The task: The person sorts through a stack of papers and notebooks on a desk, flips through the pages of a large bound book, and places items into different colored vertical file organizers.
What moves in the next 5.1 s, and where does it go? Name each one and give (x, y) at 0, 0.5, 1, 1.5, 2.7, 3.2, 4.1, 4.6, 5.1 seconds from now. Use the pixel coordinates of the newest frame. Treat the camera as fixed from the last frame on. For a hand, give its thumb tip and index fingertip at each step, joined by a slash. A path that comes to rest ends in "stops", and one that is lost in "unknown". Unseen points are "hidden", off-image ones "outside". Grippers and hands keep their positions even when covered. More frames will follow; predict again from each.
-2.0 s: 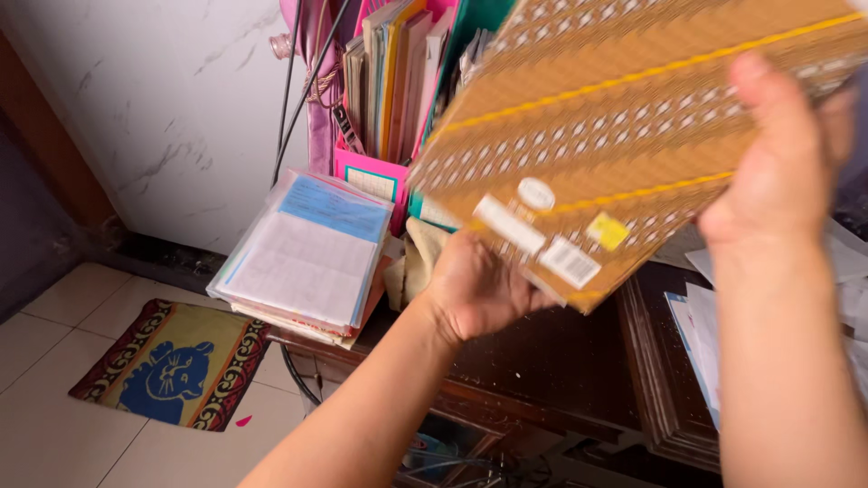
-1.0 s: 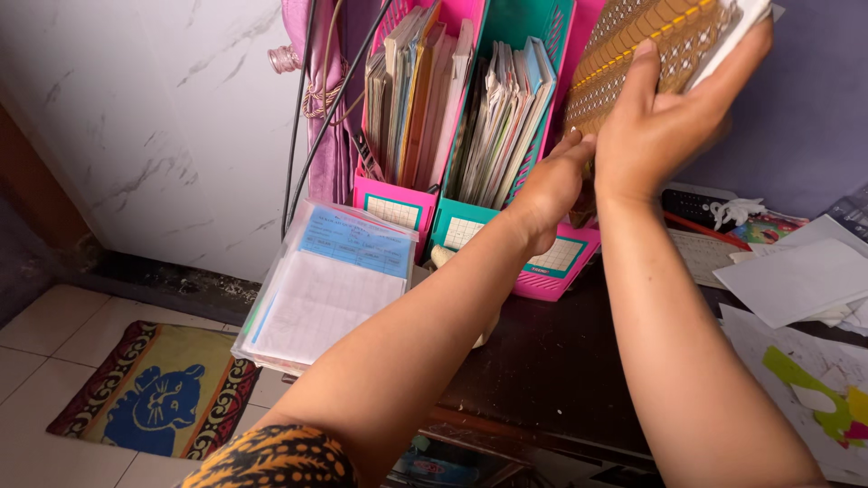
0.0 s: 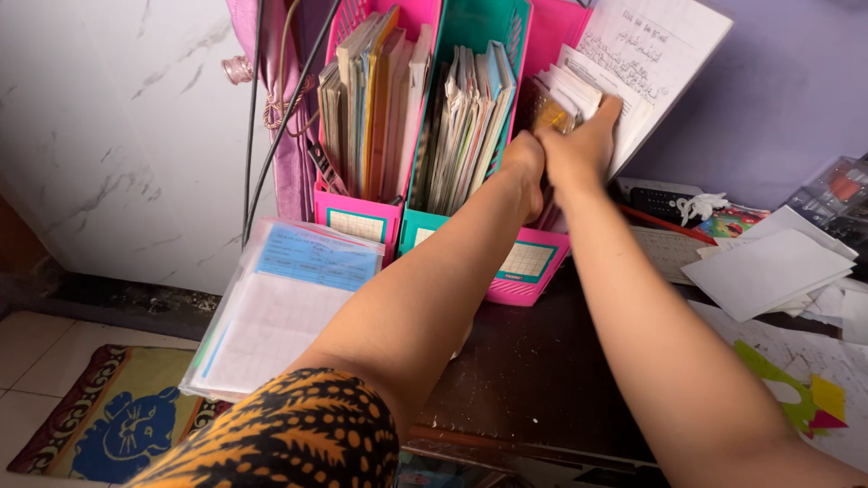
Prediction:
brown batik-patterned book: (551, 117) (560, 150) (542, 130) (544, 142) (553, 147) stops
long white folded paper: (766, 272) (766, 272) (766, 272) (766, 272) (766, 272) (766, 272) (853, 286) outside (862, 272)
left hand: (533, 137)/(548, 156) (529, 146)/(541, 160) (526, 152)/(531, 158) (536, 187)/(539, 183) (738, 312)/(717, 245) (554, 310)/(549, 295) (604, 295)/(599, 288) (664, 255)/(655, 257) (589, 250)/(590, 247)
right hand: (540, 127)/(594, 96) (548, 138)/(561, 109) (736, 10)/(744, 30) (589, 185)/(598, 185) (757, 233)/(668, 239) (764, 275)/(760, 262) (799, 281)/(842, 274) (760, 331)/(809, 305) (828, 220)/(825, 247)

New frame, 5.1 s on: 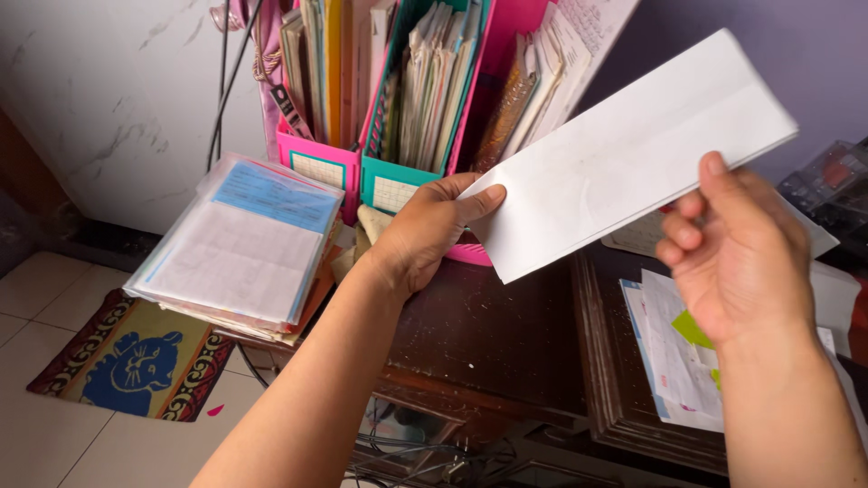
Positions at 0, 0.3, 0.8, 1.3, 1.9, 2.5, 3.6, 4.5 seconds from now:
long white folded paper: (624, 156) (655, 95) (567, 45) (542, 62) (543, 76) (547, 82) hidden hidden
white handwritten sheet: (811, 233) (811, 233) (811, 233) (811, 233) (811, 233) (811, 233) (811, 233) (802, 193)
left hand: (501, 190)/(512, 191) (473, 122)/(487, 119) (520, 130)/(529, 95) (517, 147)/(520, 100) (513, 153)/(514, 112) (512, 163)/(508, 120) (513, 188)/(500, 127) (555, 188)/(545, 138)
right hand: (718, 158)/(716, 187) (704, 49)/(729, 63) outside/(615, 14) (531, 28)/(545, 46) (549, 39)/(555, 43) (544, 43)/(558, 34) (634, 194)/(636, 186) (838, 206)/(836, 208)

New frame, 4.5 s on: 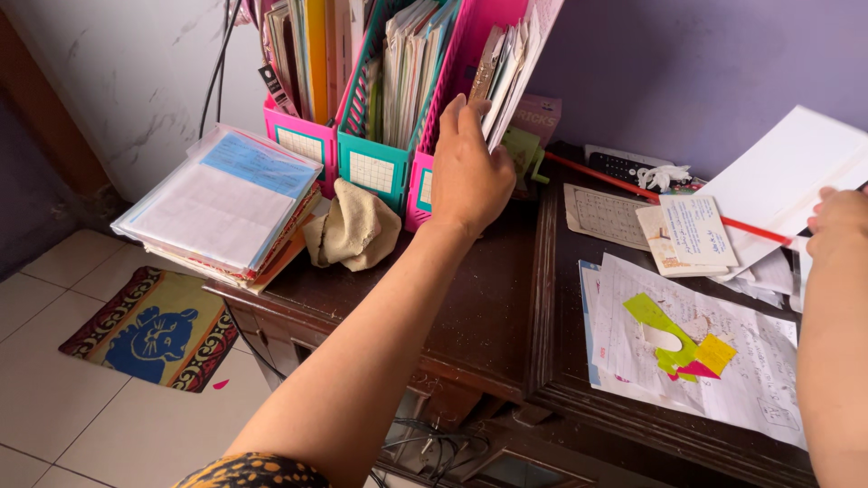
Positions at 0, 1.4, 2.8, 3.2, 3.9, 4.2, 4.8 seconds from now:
white handwritten sheet: (780, 183) outside (539, 29) (534, 23) (531, 13) outside outside
left hand: (492, 149)/(481, 101) (490, 66)/(481, 63) (489, 77)/(480, 79) (487, 77)/(479, 76) (493, 82)/(457, 28) (500, 87)/(467, 35) (394, 78)/(380, 50)
right hand: (818, 197)/(817, 200) outside outside outside outside outside (427, 157)/(421, 147)

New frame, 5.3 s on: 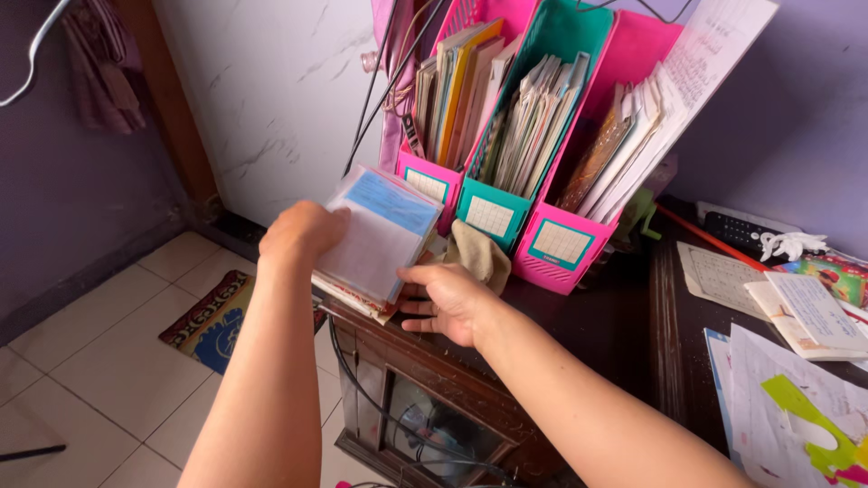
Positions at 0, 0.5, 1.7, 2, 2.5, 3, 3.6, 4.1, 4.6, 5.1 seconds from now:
stack of notebooks and plastic sleeves: (373, 237) (388, 243) (579, 277) (585, 295) (589, 300) (588, 297) (581, 295) (578, 292) (586, 288) (592, 303)
orange and white receipt book: hidden hidden (604, 209) (606, 237) (600, 244) (604, 244) (598, 241) (592, 232) (589, 235) (571, 273)
left hand: (345, 211)/(315, 220) (366, 201)/(345, 223) (528, 306)/(500, 242) (534, 318)/(514, 261) (555, 325)/(519, 240) (548, 307)/(531, 244) (548, 317)/(528, 243) (535, 288)/(534, 246) (570, 316)/(530, 253) (575, 363)/(523, 296)
right hand: (402, 268)/(394, 275) (404, 276)/(403, 273) (590, 314)/(587, 264) (595, 329)/(591, 287) (619, 337)/(615, 298) (631, 321)/(656, 278) (644, 294)/(657, 281) (648, 307)/(666, 290) (600, 307)/(610, 264) (680, 300)/(676, 289)

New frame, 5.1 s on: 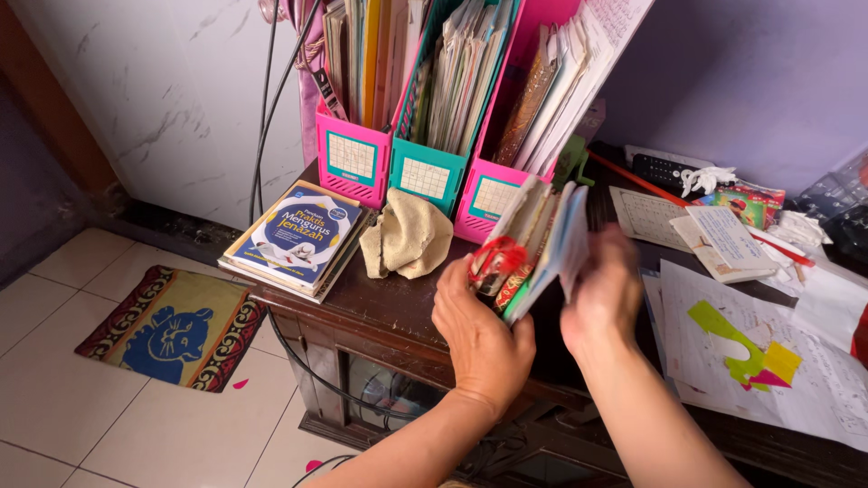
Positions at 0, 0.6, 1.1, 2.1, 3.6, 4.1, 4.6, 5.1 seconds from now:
stack of notebooks and plastic sleeves: (532, 251) (549, 257) (555, 262) (548, 264) (538, 244) (554, 244) (553, 251) (546, 242)
orange and white receipt book: (509, 224) (512, 238) (500, 239) (471, 204) (501, 252) (511, 251) (501, 262) (507, 252)
left hand: (520, 313)/(462, 254) (525, 336)/(484, 265) (490, 280)/(465, 232) (434, 220)/(426, 208) (495, 196)/(520, 211) (504, 194)/(528, 210) (501, 179)/(530, 205) (504, 177)/(525, 215)
right hand: (612, 236)/(608, 226) (509, 269)/(532, 247) (551, 265)/(562, 242) (519, 278)/(560, 247) (472, 291)/(548, 251) (482, 284)/(576, 250) (506, 266)/(633, 225) (490, 271)/(555, 248)

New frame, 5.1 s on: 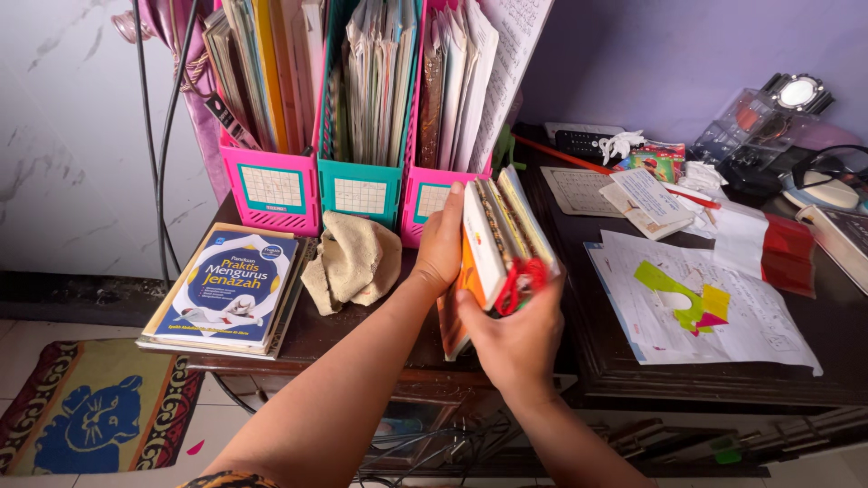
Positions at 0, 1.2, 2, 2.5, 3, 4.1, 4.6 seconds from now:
stack of notebooks and plastic sleeves: (509, 247) (552, 51) (513, 55) (459, 21) (447, 22) (447, 73) (447, 95)
orange and white receipt book: (472, 264) (506, 8) (480, 9) (430, 9) (425, 13) (426, 59) hidden
left hand: (453, 187)/(477, 219) (504, 162)/(463, 116) (491, 174)/(478, 143) (497, 179)/(475, 146) (494, 193)/(487, 177) (442, 86)/(419, 123) (445, 103)/(426, 141)
right hand: (463, 292)/(523, 255) outside outside outside (415, 47)/(470, 13) (449, 27)/(457, 37) (430, 52)/(437, 62)

